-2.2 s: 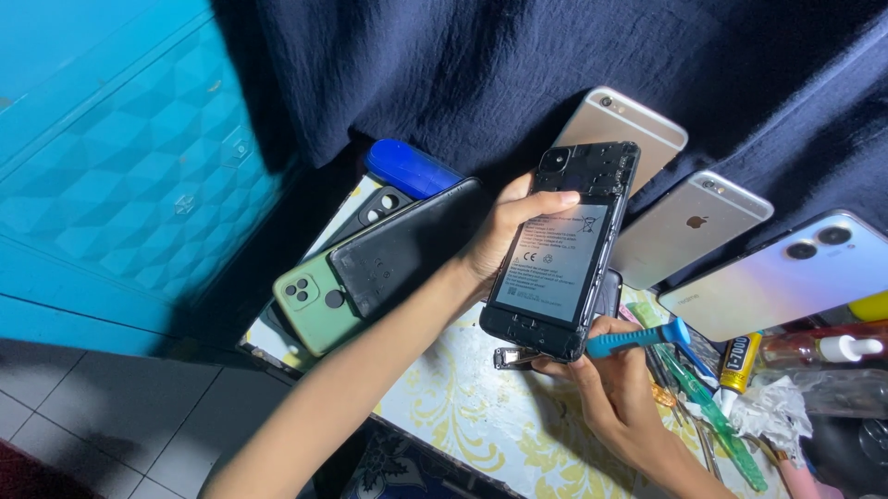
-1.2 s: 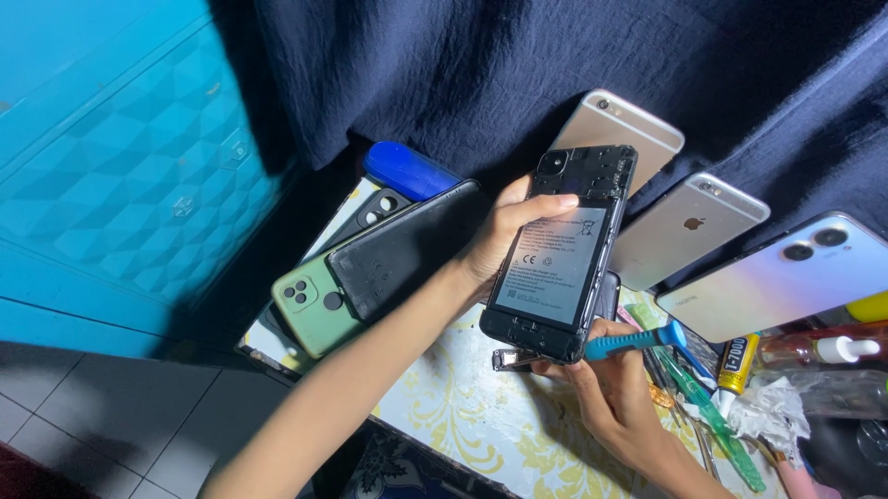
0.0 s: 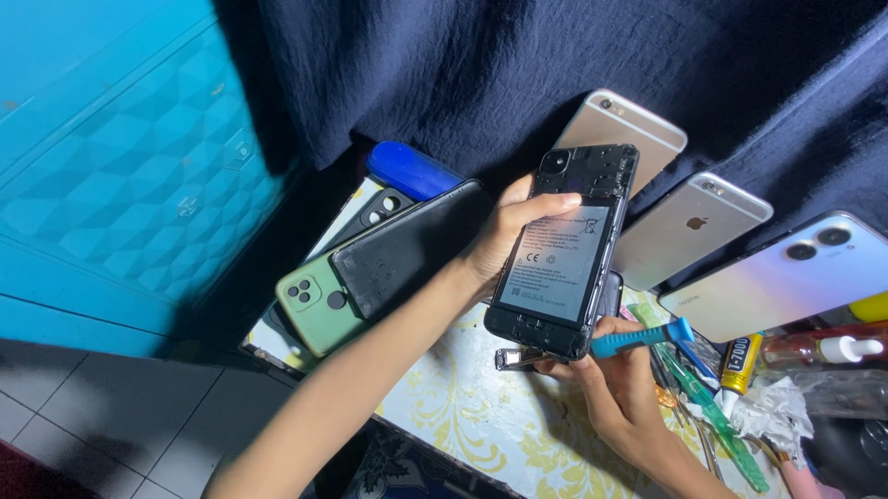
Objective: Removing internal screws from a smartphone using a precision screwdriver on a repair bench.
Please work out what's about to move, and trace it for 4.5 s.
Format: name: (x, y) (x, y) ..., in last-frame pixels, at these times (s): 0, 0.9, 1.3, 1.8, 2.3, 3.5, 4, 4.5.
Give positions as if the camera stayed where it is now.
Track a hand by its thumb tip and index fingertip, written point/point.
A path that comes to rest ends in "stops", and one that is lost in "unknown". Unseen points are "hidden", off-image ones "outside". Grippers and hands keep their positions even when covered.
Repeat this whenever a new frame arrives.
blue precision screwdriver: (629, 340) (519, 419) (513, 426) (517, 416) (522, 412) (518, 401) (539, 365) (539, 368)
small black phone speaker module: (519, 359) (508, 360) (507, 361) (506, 358) (506, 356) (511, 374) (502, 376) (502, 382)
right hand: (578, 360)/(588, 343) (525, 383)/(514, 361) (525, 383)/(522, 364) (540, 384)/(520, 372) (535, 394)/(521, 377) (526, 405)/(529, 378) (528, 387)/(519, 354) (528, 388)/(518, 365)

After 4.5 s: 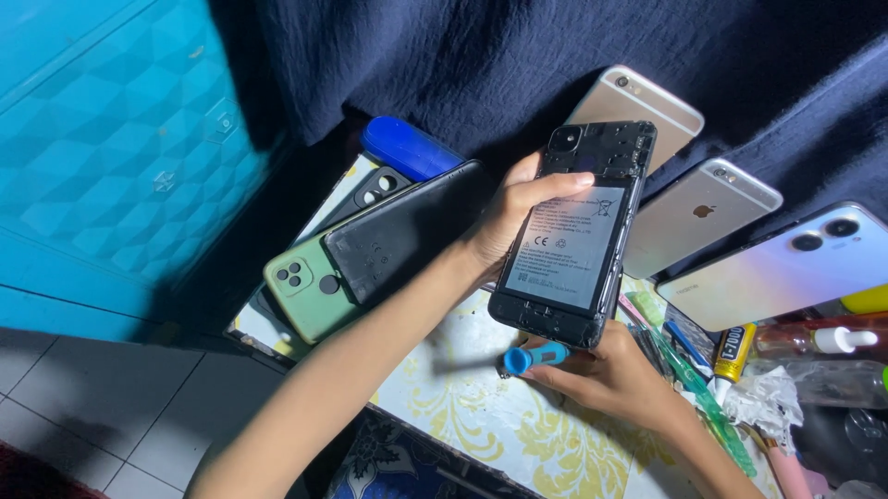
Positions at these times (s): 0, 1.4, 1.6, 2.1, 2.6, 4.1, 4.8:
black smartphone with exposed battery: (573, 231) (584, 291) (587, 297) (623, 403) (667, 402) (658, 402) (660, 405)
blue precision screwdriver: (541, 355) (502, 385) (586, 432) (794, 327) (820, 332) (755, 353) (746, 343)
small black phone speaker module: (504, 369) hidden hidden hidden hidden (525, 349) (525, 349)
left hand: (586, 178)/(602, 173) (619, 249)/(624, 228) (622, 257)/(626, 236) (667, 391)/(689, 343) (703, 385)/(718, 352) (695, 374)/(672, 346) (696, 378)/(671, 352)
right hand: (530, 375)/(519, 352) (569, 382)/(559, 372) (614, 431)/(609, 422) (733, 350)/(730, 347) (764, 354)/(758, 353) (725, 350)/(723, 348) (724, 351)/(718, 345)

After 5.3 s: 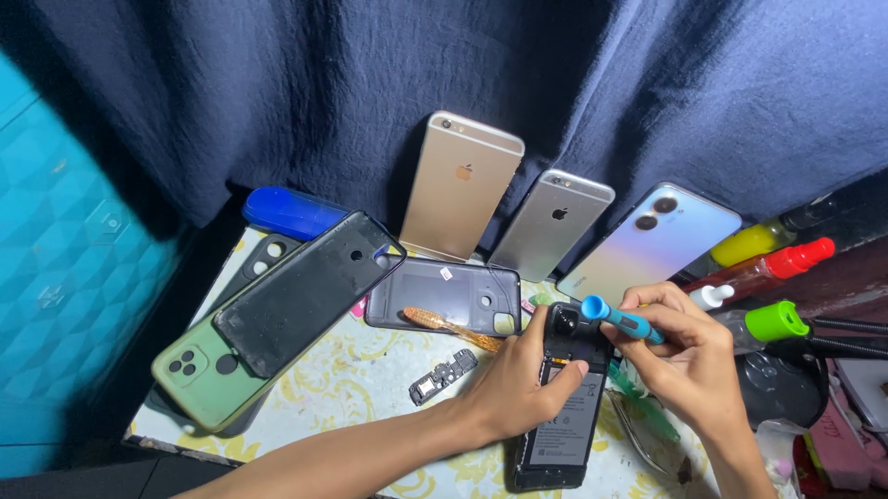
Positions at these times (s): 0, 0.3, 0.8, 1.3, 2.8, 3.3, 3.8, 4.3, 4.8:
blue precision screwdriver: (630, 323) (632, 324) (634, 321) (636, 315) (651, 303) (644, 308) (642, 310) (643, 315) (621, 327)
left hand: (584, 364)/(563, 344) (584, 364)/(564, 345) (583, 362)/(564, 345) (583, 362)/(565, 345) (587, 362)/(577, 338) (585, 362)/(573, 336) (586, 361)/(579, 334) (585, 355)/(570, 312) (586, 356)/(578, 325)
right hand: (610, 330)/(610, 329) (612, 328)/(613, 326) (610, 326)/(611, 321) (609, 327)/(612, 321) (611, 326)/(617, 321) (608, 325)/(611, 309) (609, 323)/(612, 312) (611, 328)/(610, 314) (612, 334)/(607, 325)

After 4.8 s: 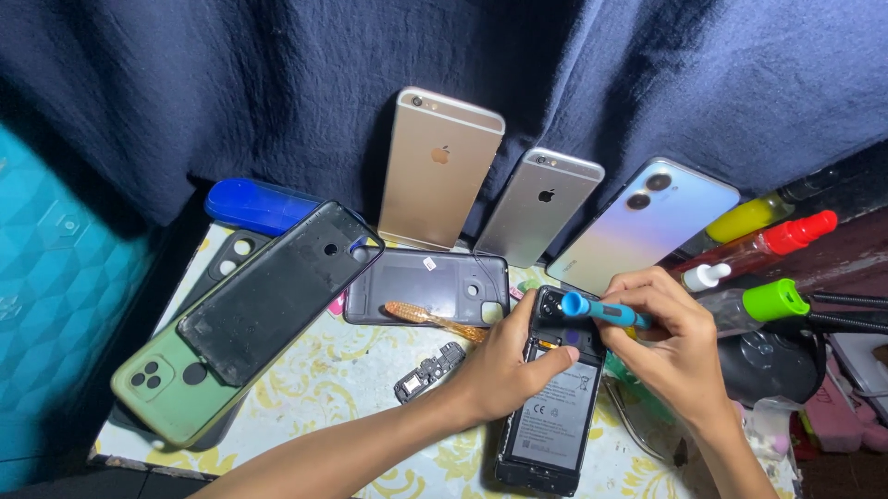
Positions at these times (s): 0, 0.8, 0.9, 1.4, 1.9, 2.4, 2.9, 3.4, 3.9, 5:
blue precision screwdriver: (613, 313) (622, 307) (620, 312) (601, 344) (615, 364) (615, 380) (635, 375) (631, 357) (642, 337) (622, 349)
left hand: (577, 347)/(569, 313) (573, 344)/(556, 294) (572, 345)/(555, 294) (574, 353)/(560, 308) (579, 347)/(540, 284) (576, 346)/(538, 285) (579, 351)/(537, 288) (579, 355)/(545, 291) (578, 351)/(562, 315) (582, 362)/(554, 324)
right hand: (604, 320)/(599, 311) (605, 308)/(599, 307) (606, 312)/(600, 304) (631, 327)/(604, 312) (610, 325)/(606, 312) (618, 343)/(605, 320) (611, 327)/(616, 314) stops

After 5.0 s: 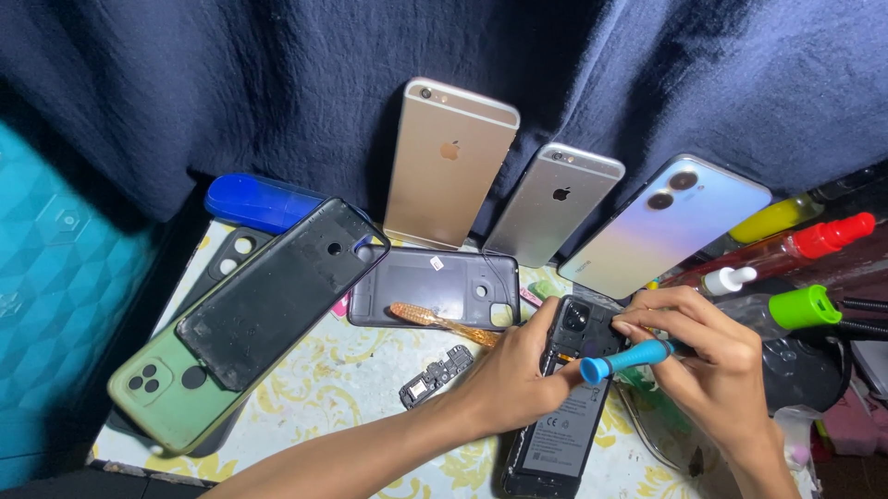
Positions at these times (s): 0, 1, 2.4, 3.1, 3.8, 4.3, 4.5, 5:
black smartphone with exposed battery: (561, 398) (560, 399) (565, 398) (570, 399) (576, 408) (572, 395) stops
blue precision screwdriver: (640, 355) (646, 318) (667, 299) (781, 300) (817, 294) (820, 327) (824, 341) (763, 329)
left hand: (597, 367)/(566, 326) (587, 359)/(578, 333) (592, 359)/(581, 329) (598, 362)/(549, 290) (606, 374)/(612, 332) (593, 357)/(593, 323) stops
right hand: (632, 329)/(620, 324) (619, 328)/(614, 314) (628, 313)/(633, 311) (763, 318)/(773, 288) (862, 299)/(828, 268) (875, 335)/outside (885, 346)/outside (787, 324)/(806, 321)

